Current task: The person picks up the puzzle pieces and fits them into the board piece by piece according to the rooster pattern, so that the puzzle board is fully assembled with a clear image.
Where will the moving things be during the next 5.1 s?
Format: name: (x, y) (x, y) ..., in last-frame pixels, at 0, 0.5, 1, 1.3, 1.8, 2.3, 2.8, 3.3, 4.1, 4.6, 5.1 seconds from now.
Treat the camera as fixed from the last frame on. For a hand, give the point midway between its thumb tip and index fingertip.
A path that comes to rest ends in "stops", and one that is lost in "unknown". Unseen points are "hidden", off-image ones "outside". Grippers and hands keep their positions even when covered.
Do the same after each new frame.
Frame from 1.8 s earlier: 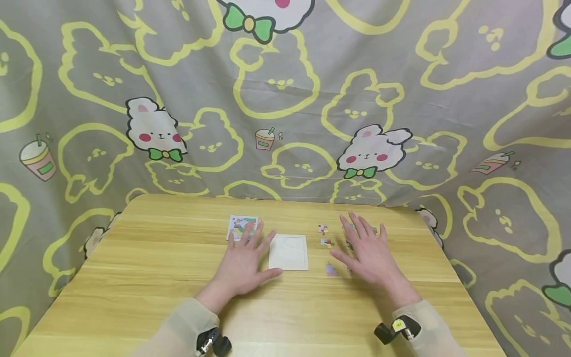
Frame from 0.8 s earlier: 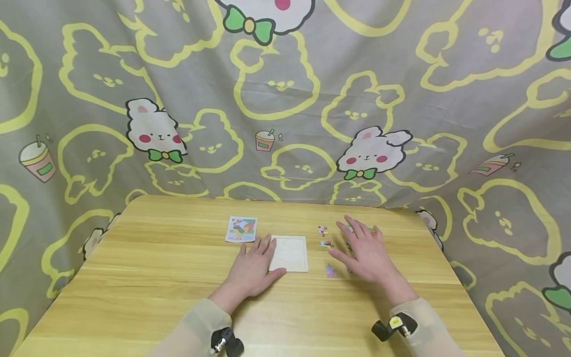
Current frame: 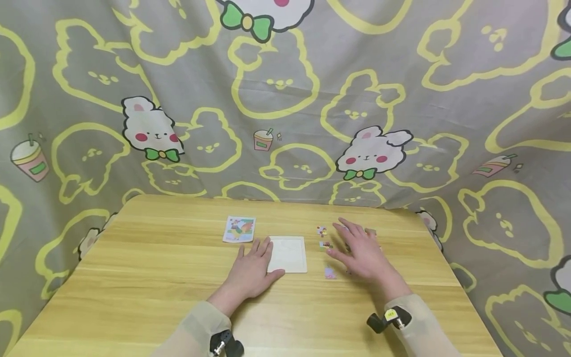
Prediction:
white and red rooster-head puzzle piece: (321, 231) (321, 231) (321, 231) (321, 232) (322, 233) (319, 232) (317, 230) (313, 231) (311, 231) (309, 234) (305, 235)
right hand: (332, 237) (328, 234) (321, 233) (320, 233) (321, 234) (320, 233) (319, 232) (314, 232) (311, 233) (308, 235) (305, 237)

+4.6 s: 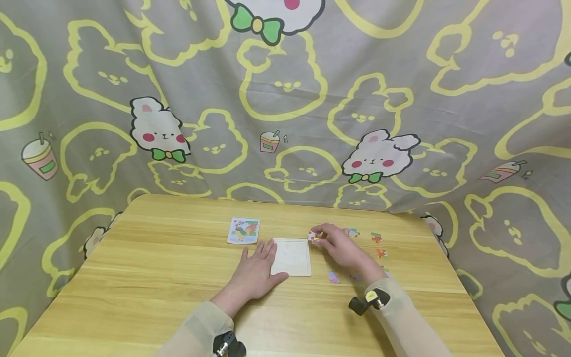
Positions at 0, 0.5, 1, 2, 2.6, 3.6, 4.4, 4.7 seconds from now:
white and red rooster-head puzzle piece: (314, 237) (310, 238) (307, 238) (293, 244) (286, 244) (279, 245) stops
right hand: (313, 238) (310, 239) (307, 241) (294, 245) (286, 245) (279, 246) stops

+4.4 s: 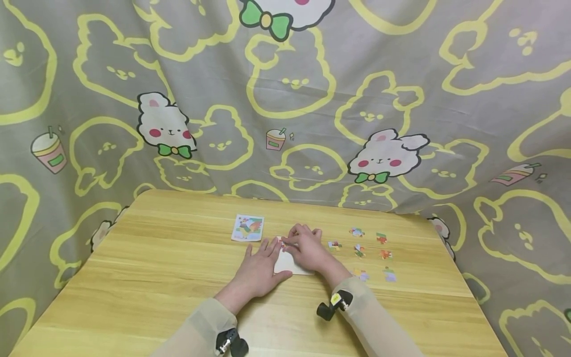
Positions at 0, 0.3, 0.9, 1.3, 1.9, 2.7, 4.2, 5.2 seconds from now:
right hand: (282, 245) (283, 245) (282, 244) (282, 244) (295, 239) (324, 238) (355, 233) (357, 234)

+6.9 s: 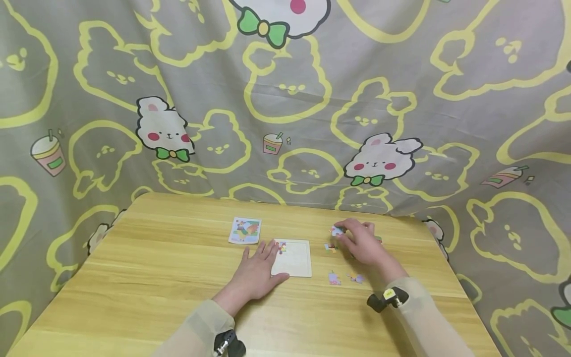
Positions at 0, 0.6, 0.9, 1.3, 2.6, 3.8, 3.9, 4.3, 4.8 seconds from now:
light blue puzzle piece: (337, 232) (328, 233) (321, 235) (312, 239) (293, 245) stops
right hand: (337, 233) (327, 235) (321, 237) (311, 241) (292, 246) stops

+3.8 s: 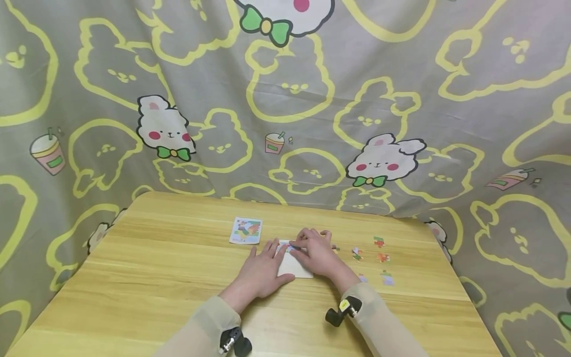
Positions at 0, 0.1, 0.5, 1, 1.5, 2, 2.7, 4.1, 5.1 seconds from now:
right hand: (291, 248) (290, 248) (291, 248) (293, 250) (307, 251) (323, 250) (349, 244) (378, 240) (380, 242)

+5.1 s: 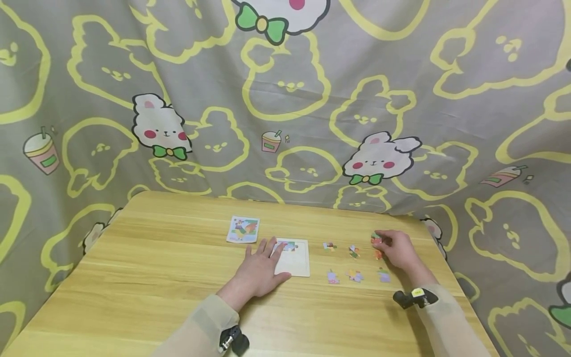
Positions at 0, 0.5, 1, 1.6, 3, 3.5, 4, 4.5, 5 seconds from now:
green and orange puzzle piece: (377, 239) (375, 240) (365, 239) (353, 240) (323, 243) (310, 246) (302, 247) stops
right hand: (377, 240) (378, 242) (368, 239) (353, 240) (322, 242) (310, 246) (302, 248) stops

